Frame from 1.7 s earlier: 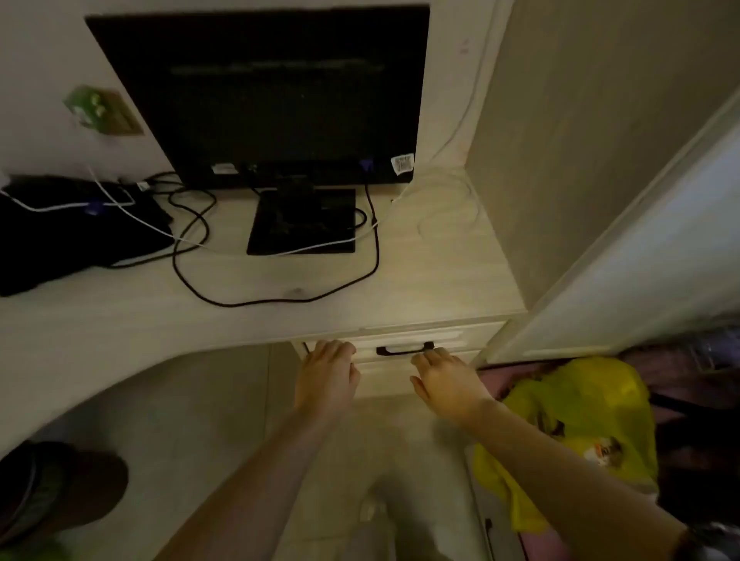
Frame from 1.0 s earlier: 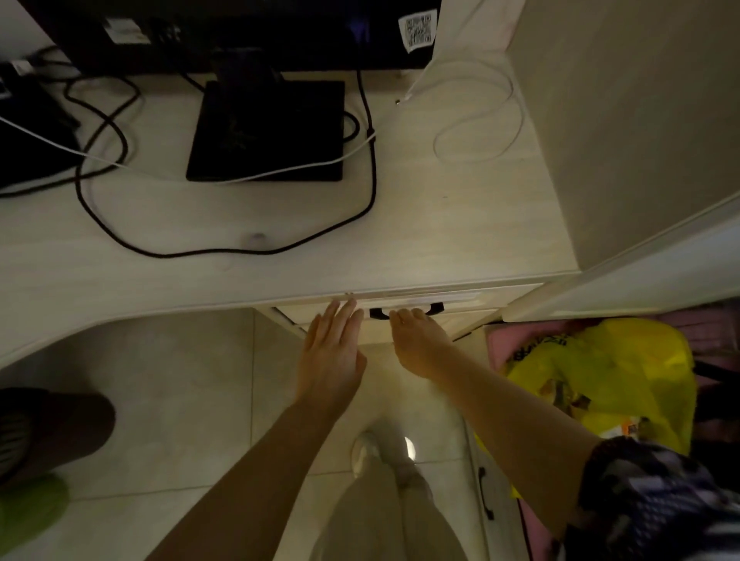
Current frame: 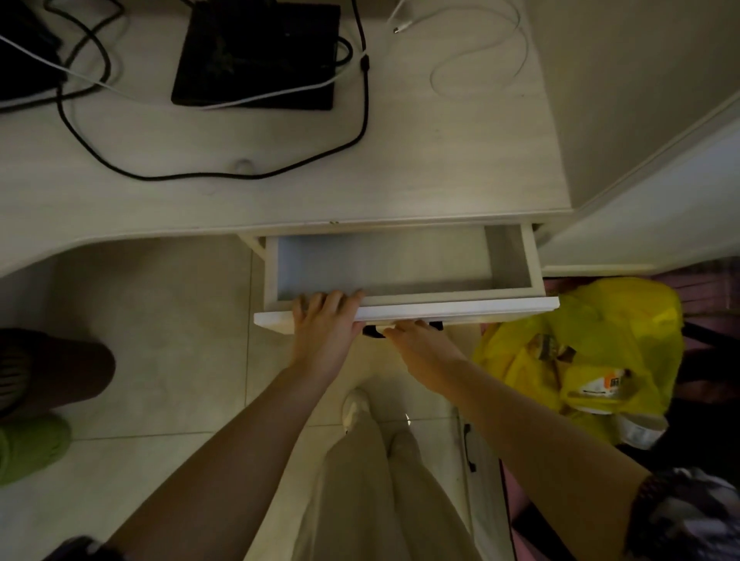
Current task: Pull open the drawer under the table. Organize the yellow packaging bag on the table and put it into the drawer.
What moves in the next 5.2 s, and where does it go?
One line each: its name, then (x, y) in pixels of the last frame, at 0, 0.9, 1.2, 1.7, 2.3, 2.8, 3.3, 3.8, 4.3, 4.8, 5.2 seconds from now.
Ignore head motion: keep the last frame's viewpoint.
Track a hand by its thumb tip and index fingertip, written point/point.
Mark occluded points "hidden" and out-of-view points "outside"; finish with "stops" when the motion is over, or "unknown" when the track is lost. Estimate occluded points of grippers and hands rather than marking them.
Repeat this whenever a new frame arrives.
white wooden drawer with black handle: (405, 275) (402, 294) (401, 296) (399, 295) (431, 263) (431, 263) (431, 263) hidden hidden hidden hidden
left hand: (355, 332)/(353, 299) (368, 421)/(361, 389) (369, 430)/(363, 399) (357, 445)/(356, 412) outside/(124, 523) outside outside outside outside outside outside
right hand: (405, 343)/(388, 324) (423, 452)/(395, 413) (428, 468)/(398, 425) (434, 471)/(419, 443) (197, 516)/(198, 474) outside outside outside outside outside outside

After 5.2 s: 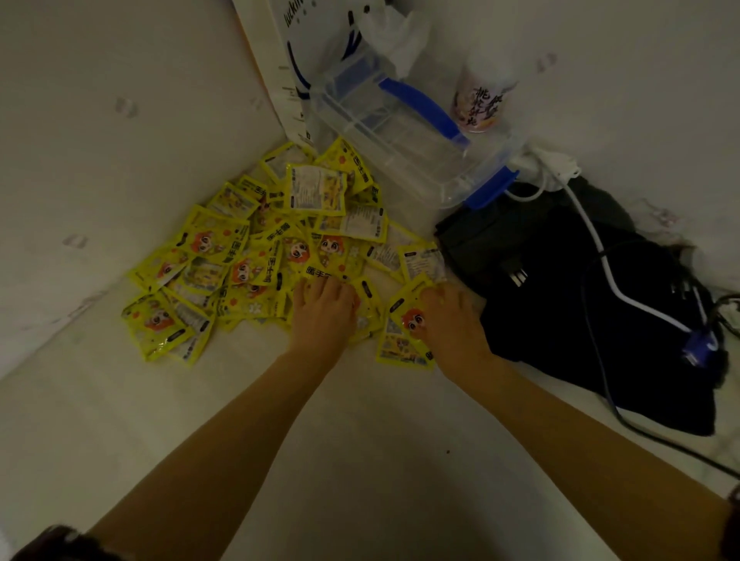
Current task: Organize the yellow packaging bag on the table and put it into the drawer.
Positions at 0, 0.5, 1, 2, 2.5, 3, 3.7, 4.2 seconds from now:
bunch of yellow packets: (345, 303) (343, 316) (332, 330) (342, 272) (324, 279) (318, 365) (333, 367) (326, 392)
bunch of yellow packets: (414, 316) (415, 331) (411, 321) (412, 286) (418, 279) (431, 342) (398, 330) (411, 343)
left hand: (347, 317)/(342, 306) (347, 320)/(332, 295) (335, 322)/(324, 327) (345, 263)/(325, 263) (326, 274)/(307, 271) (321, 361)/(320, 354) (333, 359)/(315, 358) (327, 387)/(316, 383)
right hand: (416, 325)/(428, 296) (425, 332)/(441, 298) (409, 324)/(422, 284) (421, 283)/(437, 256) (406, 275)/(432, 253) (427, 334)/(429, 330) (393, 327)/(401, 324) (404, 335)/(412, 322)

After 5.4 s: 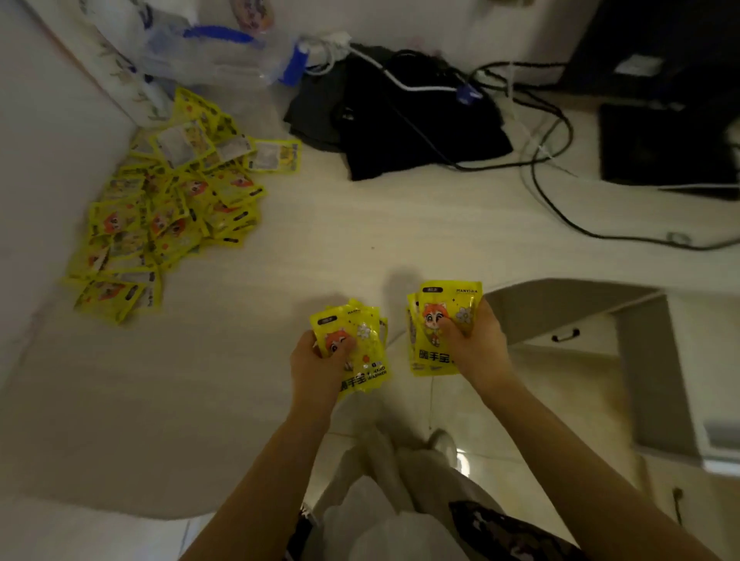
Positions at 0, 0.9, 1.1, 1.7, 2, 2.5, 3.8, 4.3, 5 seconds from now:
bunch of yellow packets: (350, 347) outside outside outside outside (702, 405) (714, 417) (714, 417) hidden
bunch of yellow packets: (444, 327) outside outside outside outside (726, 409) (732, 402) (732, 402) hidden
left hand: (350, 340)/(343, 335) (730, 549)/(719, 537) outside outside outside/(727, 373) (692, 399)/(683, 393) outside/(738, 422) (604, 537)/(583, 518) (344, 478)/(334, 466)
right hand: (442, 317)/(454, 305) outside outside outside outside outside outside (664, 478)/(633, 451) (401, 413)/(386, 394)

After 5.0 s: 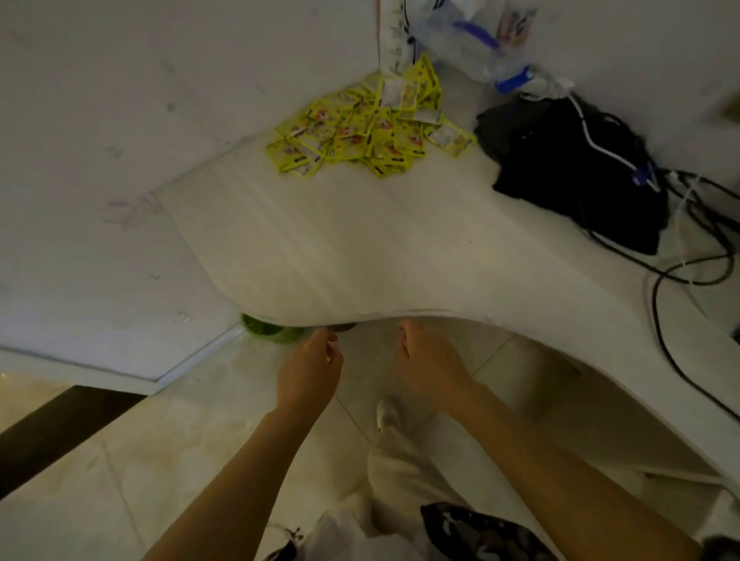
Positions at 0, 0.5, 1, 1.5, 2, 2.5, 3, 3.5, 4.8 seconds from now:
bunch of yellow packets: (287, 155) (287, 155) (287, 155) (287, 155) (281, 167) (271, 165) (306, 155) (303, 169) (306, 141)
bunch of yellow packets: hidden (351, 132) (351, 132) (349, 132) (353, 142) (354, 146) (352, 160) (349, 164) (367, 128)
left hand: (333, 343)/(332, 333) (312, 230)/(313, 227) (276, 163)/(277, 163) (287, 146)/(260, 155) (293, 166)/(262, 158) (282, 165)/(268, 162) (298, 153)/(312, 140) (292, 160)/(305, 153) (301, 139)/(294, 126)
right hand: (401, 338)/(400, 324) (368, 219)/(368, 214) (351, 152)/(356, 149) (352, 115)/(363, 111) (358, 136)/(364, 123) (363, 143)/(365, 123) (357, 151)/(357, 141) (353, 150)/(353, 141) (364, 121)/(377, 115)

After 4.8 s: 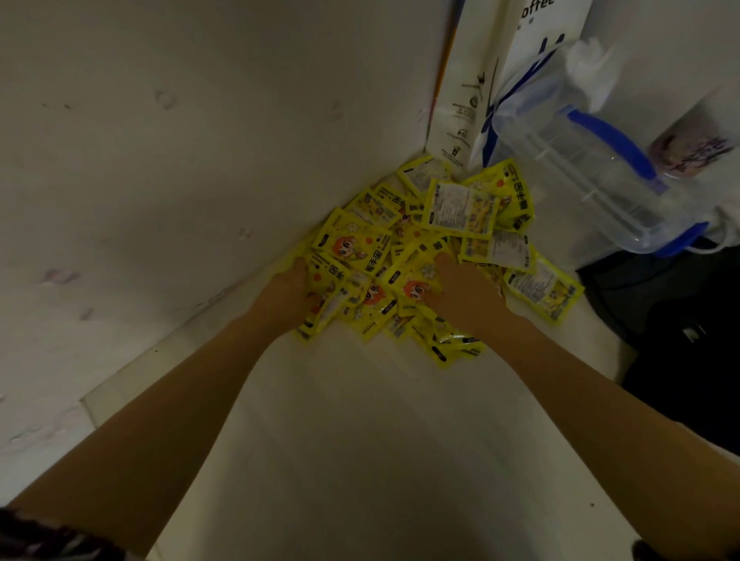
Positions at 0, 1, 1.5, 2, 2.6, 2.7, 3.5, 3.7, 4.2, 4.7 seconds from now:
bunch of yellow packets: (321, 291) (297, 306) (306, 315) (316, 313) (326, 332) (322, 343) (325, 524) outside outside outside
bunch of yellow packets: (419, 283) (409, 293) (417, 312) (428, 323) (442, 318) (446, 323) outside outside outside hidden
left hand: (315, 297)/(301, 268) (304, 304)/(273, 293) (309, 310)/(274, 301) (321, 305)/(296, 306) (343, 326)/(315, 320) (338, 339)/(314, 334) (330, 545)/(341, 523) outside outside outside
right hand: (419, 288)/(436, 268) (413, 299)/(426, 276) (416, 314)/(429, 272) (427, 323)/(441, 297) (436, 315)/(451, 295) (438, 316)/(449, 312) outside/(453, 553) outside outside outside

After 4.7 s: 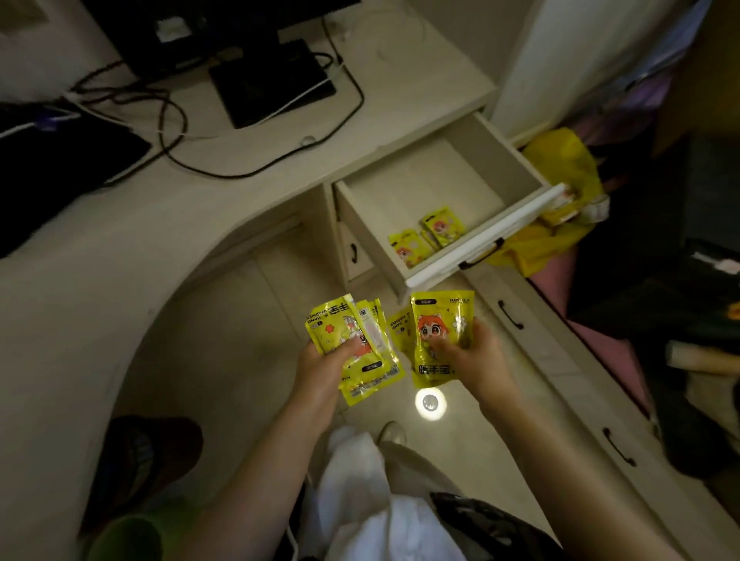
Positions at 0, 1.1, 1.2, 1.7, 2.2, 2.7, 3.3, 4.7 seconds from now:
bunch of yellow packets: (355, 347) (427, 216) (433, 217) (451, 230) (453, 234) (455, 233) (455, 233) hidden
bunch of yellow packets: (437, 337) (499, 154) (502, 155) (493, 177) (489, 189) (489, 187) (502, 163) hidden
left hand: (363, 342)/(358, 331) (442, 186)/(435, 190) (448, 187)/(438, 190) (463, 200)/(452, 206) (459, 209)/(448, 218) (447, 213)/(437, 219) (420, 241)/(410, 242) (75, 464)/(71, 463)
right hand: (428, 337)/(440, 327) (488, 164)/(498, 161) (490, 165)/(499, 163) (483, 184)/(490, 183) (483, 196)/(484, 198) (495, 194)/(496, 193) (472, 183)/(462, 182) (107, 365)/(113, 364)

